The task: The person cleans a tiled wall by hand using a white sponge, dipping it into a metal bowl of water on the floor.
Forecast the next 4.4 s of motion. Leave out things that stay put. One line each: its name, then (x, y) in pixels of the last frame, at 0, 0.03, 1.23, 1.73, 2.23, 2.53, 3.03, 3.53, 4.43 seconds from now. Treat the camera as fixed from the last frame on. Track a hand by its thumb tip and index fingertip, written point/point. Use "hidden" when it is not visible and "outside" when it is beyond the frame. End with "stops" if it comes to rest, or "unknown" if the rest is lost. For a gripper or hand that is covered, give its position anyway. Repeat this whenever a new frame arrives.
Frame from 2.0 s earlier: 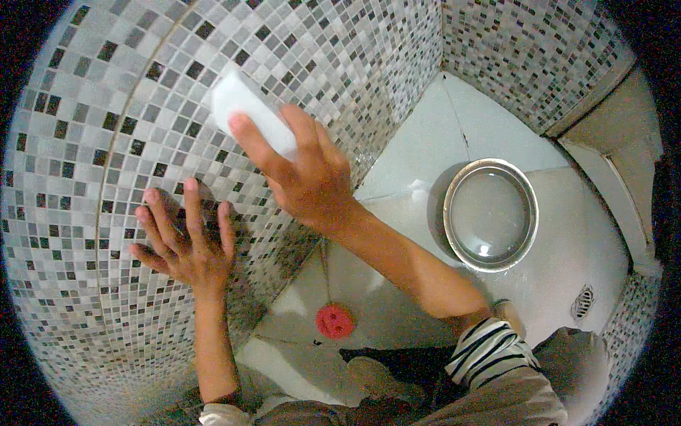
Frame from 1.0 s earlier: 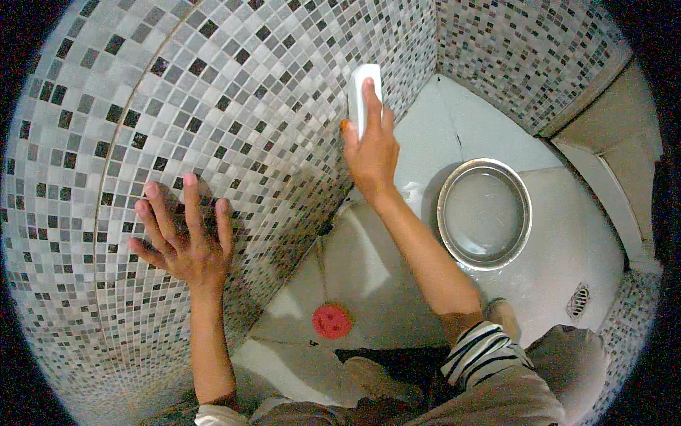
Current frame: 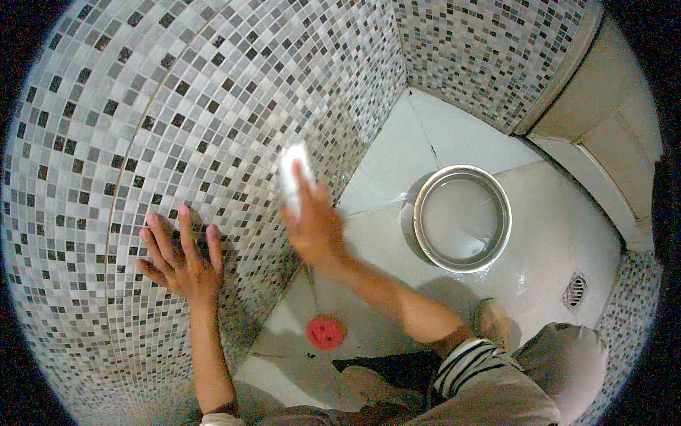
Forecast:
white scrubbing sponge: (297, 179) (289, 189) (287, 124) (299, 104) (327, 45) (307, 78) (286, 97) (295, 83) (458, 220)
right hand: (298, 198)/(315, 155) (296, 199)/(311, 155) (285, 147)/(307, 96) (296, 136)/(303, 86) (314, 93)/(319, 45) (308, 118)/(302, 71) (300, 139)/(273, 97) (297, 124)/(295, 71) (454, 243)/(470, 215)

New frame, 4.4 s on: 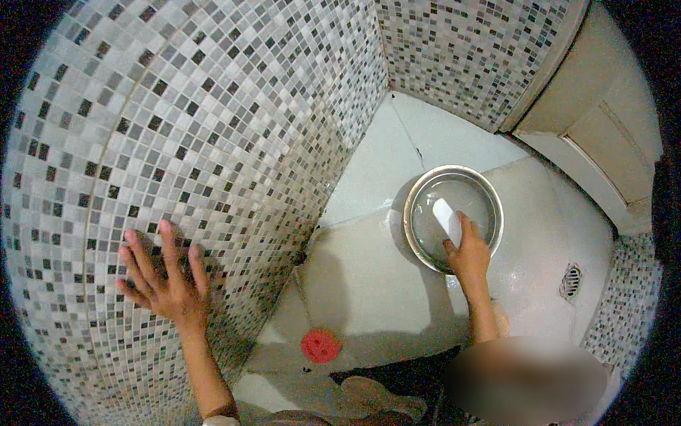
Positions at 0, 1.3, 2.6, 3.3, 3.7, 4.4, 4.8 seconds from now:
white scrubbing sponge: (448, 222) (455, 230) (288, 180) (231, 205) (238, 208) (222, 223) (237, 221)
left hand: (189, 245)/(164, 222) (211, 262)/(196, 242) (122, 272)/(80, 295) (126, 270)/(83, 292) stops
right hand: (446, 245)/(460, 216) (461, 233)/(455, 232) (273, 212)/(302, 171) (231, 255)/(227, 200) (234, 264)/(229, 207) (239, 263)/(203, 226) (254, 255)/(214, 224)

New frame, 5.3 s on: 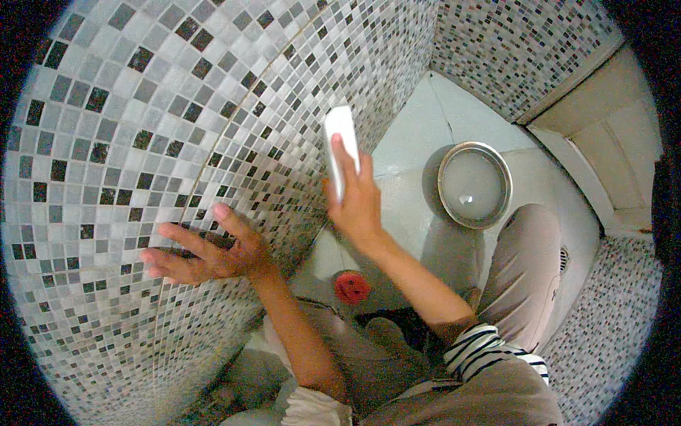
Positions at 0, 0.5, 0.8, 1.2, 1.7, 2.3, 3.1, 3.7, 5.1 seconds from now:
white scrubbing sponge: (343, 149) (300, 210) (327, 153) (318, 174) (306, 200) (363, 116) (341, 140) (352, 129) (365, 101)
right hand: (329, 189)/(324, 146) (306, 233)/(299, 189) (317, 199)/(317, 146) (316, 205)/(320, 155) (309, 223)/(311, 173) (343, 159)/(361, 110) (334, 177)/(350, 128) (335, 172)/(352, 120) (362, 139)/(367, 91)

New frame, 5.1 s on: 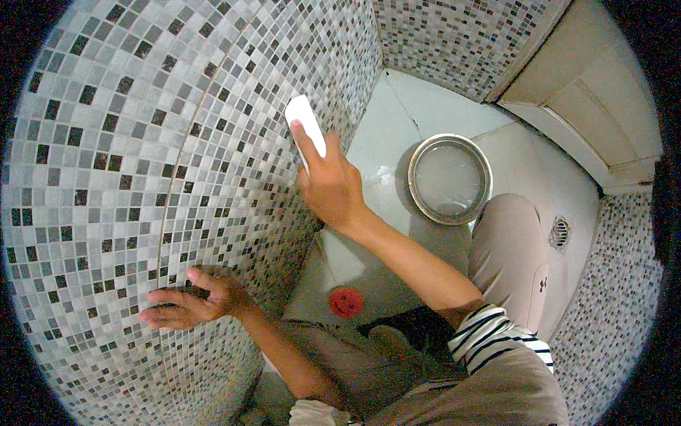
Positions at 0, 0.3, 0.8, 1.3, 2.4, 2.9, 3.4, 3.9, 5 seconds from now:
white scrubbing sponge: (305, 130) (300, 132) (315, 135) (299, 134) (325, 128) (296, 132) (323, 129) (318, 142) (294, 158)
right hand: (312, 167)/(304, 120) (311, 167)/(300, 124) (312, 170)/(307, 125) (307, 170)/(305, 124) (316, 163)/(316, 118) (296, 169)/(303, 119) (308, 165)/(317, 120) (307, 171)/(319, 128) (293, 191)/(298, 144)

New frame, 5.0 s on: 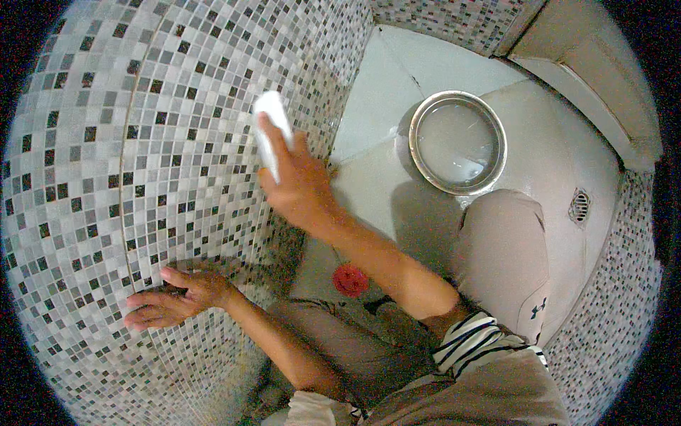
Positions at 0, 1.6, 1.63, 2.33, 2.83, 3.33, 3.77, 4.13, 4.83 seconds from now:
white scrubbing sponge: (272, 131) (380, 172) (375, 179) (447, 154) (456, 153) (371, 159) (341, 183) (307, 173) (293, 154)
left hand: (162, 265)/(128, 298) (279, 186)/(227, 176) (301, 176)/(252, 159) (314, 186)/(290, 170) (303, 189)/(287, 175) (359, 186)/(341, 171) (338, 189)/(338, 178) (291, 201)/(291, 185) (82, 348)/(60, 357)
right hand: (276, 168)/(274, 115) (420, 175)/(375, 153) (415, 179)/(373, 159) (437, 169)/(455, 139) (447, 170)/(460, 146) (378, 187)/(388, 144) (342, 219)/(347, 167) (317, 204)/(328, 159) (284, 155)/(295, 137)

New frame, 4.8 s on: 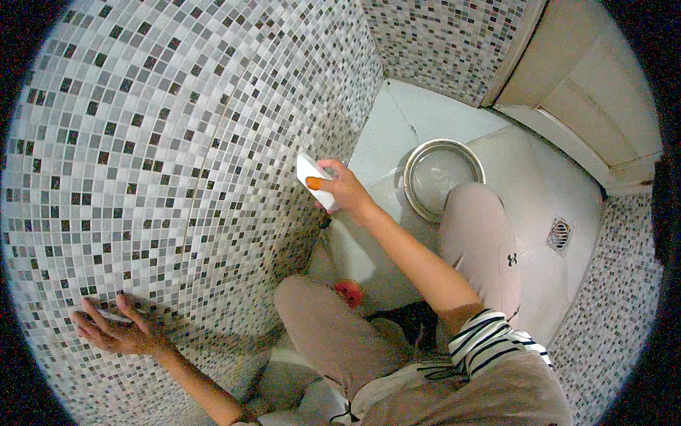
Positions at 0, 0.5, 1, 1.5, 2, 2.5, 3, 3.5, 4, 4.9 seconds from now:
white scrubbing sponge: (316, 181) (311, 186) (292, 211) (292, 220) (293, 197) (308, 158) (306, 178) (294, 222) (300, 205) (313, 167)
left hand: (113, 298)/(85, 300) (122, 284)/(85, 289) (126, 285)/(83, 295) (127, 287)/(79, 293) (121, 291)/(75, 297) unknown
right hand: (310, 181)/(318, 169) (297, 194)/(315, 165) (288, 227)/(301, 189) (286, 234)/(299, 195) (285, 217)/(304, 179) (295, 186)/(317, 150) (297, 204)/(317, 169) (291, 231)/(306, 196) (296, 215)/(314, 182) (303, 193)/(325, 162)

